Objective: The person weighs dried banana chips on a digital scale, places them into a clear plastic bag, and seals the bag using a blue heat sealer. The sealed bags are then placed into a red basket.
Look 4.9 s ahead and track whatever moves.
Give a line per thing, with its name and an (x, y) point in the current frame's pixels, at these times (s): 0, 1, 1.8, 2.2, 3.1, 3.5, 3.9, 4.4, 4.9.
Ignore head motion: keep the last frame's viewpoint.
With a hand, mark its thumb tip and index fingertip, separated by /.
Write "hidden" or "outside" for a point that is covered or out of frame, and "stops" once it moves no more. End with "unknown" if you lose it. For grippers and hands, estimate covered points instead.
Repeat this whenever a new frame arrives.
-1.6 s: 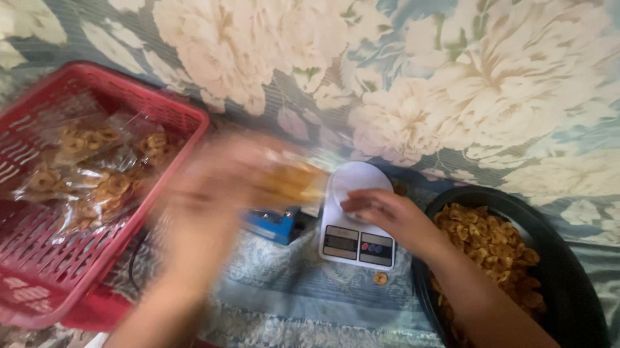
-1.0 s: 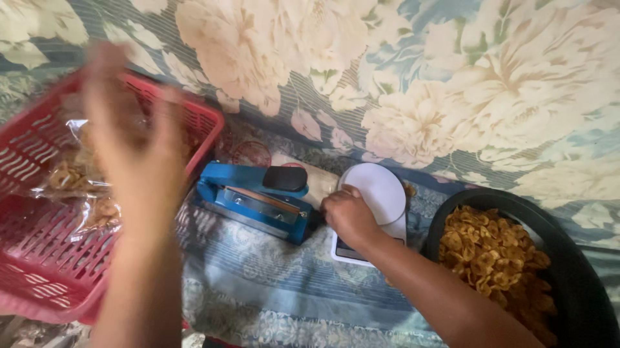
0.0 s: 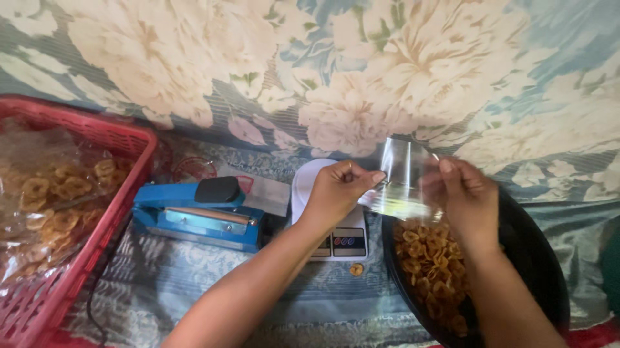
small clear plastic bag: (405, 182) (324, 161) (402, 165) (398, 173) (388, 182) (389, 174) (395, 181) (386, 167) (379, 163)
left hand: (380, 175)/(371, 185) (312, 143)/(320, 139) (407, 173)/(399, 171) (385, 167)/(387, 158) (376, 188)/(391, 172) (381, 191)/(391, 170) (387, 196)/(394, 191) (360, 188)/(383, 171) (357, 175)/(369, 166)
right hand: (444, 164)/(434, 162) (391, 126)/(339, 132) (415, 168)/(414, 162) (413, 175)/(418, 165) (422, 207)/(420, 185) (441, 239)/(444, 231) (406, 198)/(401, 186) (404, 201)/(380, 179) (441, 245)/(439, 227)

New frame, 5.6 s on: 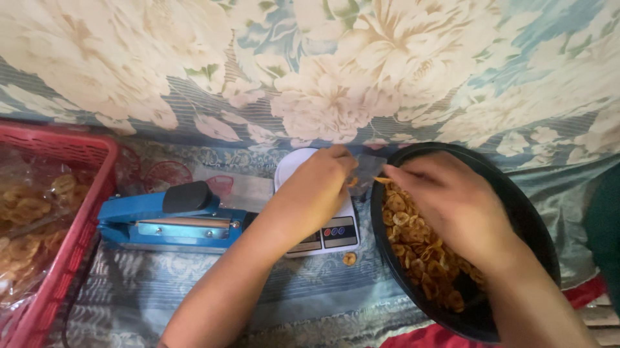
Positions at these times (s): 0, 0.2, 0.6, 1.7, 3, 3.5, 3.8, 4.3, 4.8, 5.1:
small clear plastic bag: (362, 174) (358, 171) (350, 158) (359, 174) (353, 180) (342, 159) (353, 168) (351, 167) (364, 180) (354, 173)
banana chip: (382, 180) (350, 180) hidden hidden hidden hidden hidden hidden hidden hidden
left hand: (341, 187)/(354, 171) (352, 186)/(350, 174) (339, 172)/(341, 158) (334, 190)/(344, 175) (332, 189)/(339, 179) (324, 163)/(331, 153) (333, 170)/(337, 166) (334, 175)/(337, 165) (344, 193)/(351, 179) (336, 184)/(338, 175)
right hand: (411, 195)/(393, 173) (394, 188)/(367, 153) (432, 270)/(452, 234) (418, 222)/(413, 202) (372, 180)/(363, 157) (430, 223)/(422, 216) (414, 178)/(408, 160) (420, 212)/(413, 197) (386, 176)/(377, 156) (402, 203)/(402, 189)

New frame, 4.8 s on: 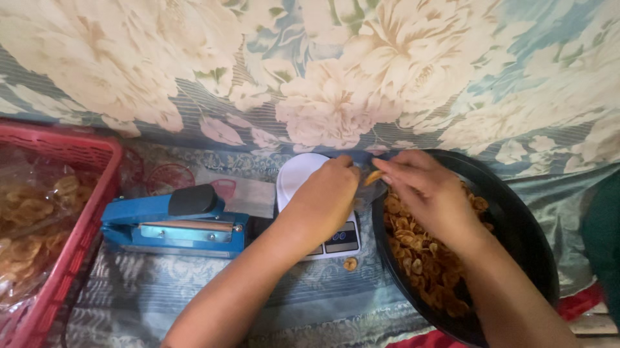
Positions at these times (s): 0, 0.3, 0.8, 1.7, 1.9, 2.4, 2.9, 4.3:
small clear plastic bag: (366, 186) (357, 179) (368, 190) (354, 178) (356, 180) (362, 185) (357, 182) (357, 180)
left hand: (347, 198)/(353, 184) (339, 189)/(341, 181) (347, 201)/(353, 188) (338, 185)/(337, 179) (340, 188)/(340, 182) (343, 197)/(346, 186) (337, 185)/(341, 179) (342, 188)/(344, 179)
right hand: (388, 181)/(379, 162) (403, 209)/(403, 195) (407, 180)/(402, 162) (433, 216)/(435, 208) (432, 195)/(440, 182) (386, 189)/(383, 168) (417, 238)/(409, 231) (449, 202)/(444, 191)

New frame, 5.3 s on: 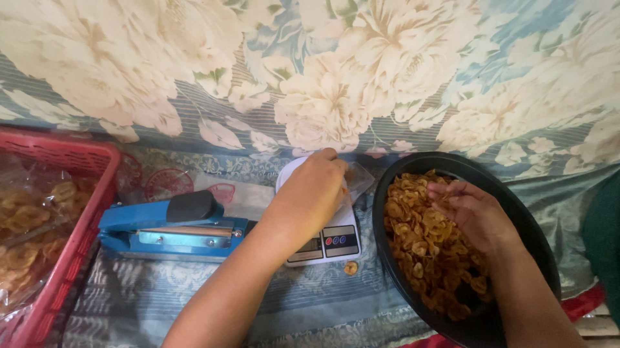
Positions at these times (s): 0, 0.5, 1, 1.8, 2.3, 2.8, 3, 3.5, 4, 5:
right hand: (453, 199)/(450, 192) (451, 202)/(449, 200) (449, 195)/(441, 186) (406, 225)/(395, 213) (407, 238)/(406, 230) (384, 186)/(378, 173) (398, 193)/(398, 184) (429, 201)/(424, 192) (438, 211)/(429, 196) (454, 192)/(452, 193)

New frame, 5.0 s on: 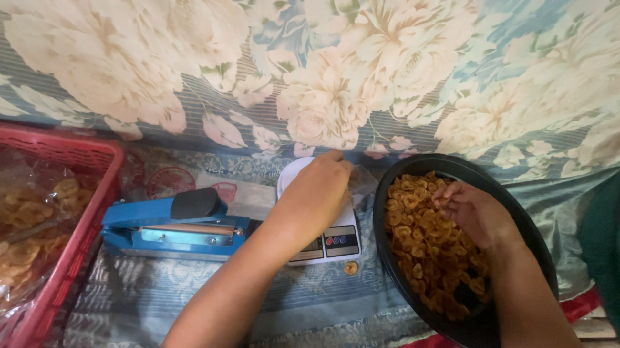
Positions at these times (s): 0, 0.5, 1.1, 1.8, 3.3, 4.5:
right hand: (455, 194)/(453, 194) (444, 186)/(439, 174) (407, 187)/(403, 176) (390, 187)/(381, 171) (445, 216)/(439, 210) (426, 287)/(407, 269)

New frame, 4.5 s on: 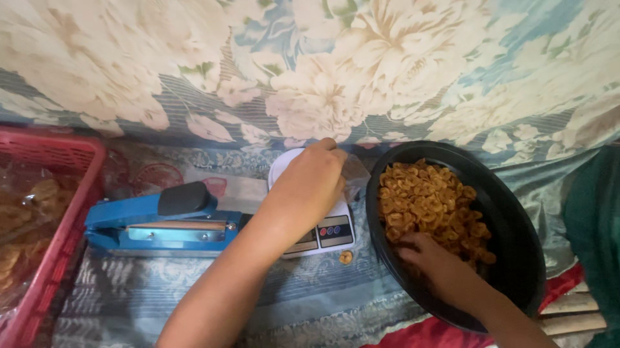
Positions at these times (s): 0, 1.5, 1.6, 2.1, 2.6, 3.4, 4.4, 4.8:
small clear plastic bag: (353, 174) (357, 177) (354, 178) (344, 178) (342, 173) (342, 174) (350, 179) (338, 176)
banana chip: hidden hidden hidden hidden hidden (435, 245) (356, 173) hidden
left hand: (335, 176)/(338, 170) (341, 187)/(341, 178) (353, 182)/(340, 176) (343, 185)/(337, 172) (328, 175)/(333, 168) (331, 171)/(330, 167) (345, 191)/(340, 178) (330, 176)/(334, 168)
right hand: (417, 271)/(398, 254) (385, 187)/(374, 176) (381, 186)/(361, 180) (356, 172)/(345, 158) (379, 162)/(372, 144) (445, 240)/(445, 235) (364, 175)/(368, 166) (337, 165)/(347, 156)

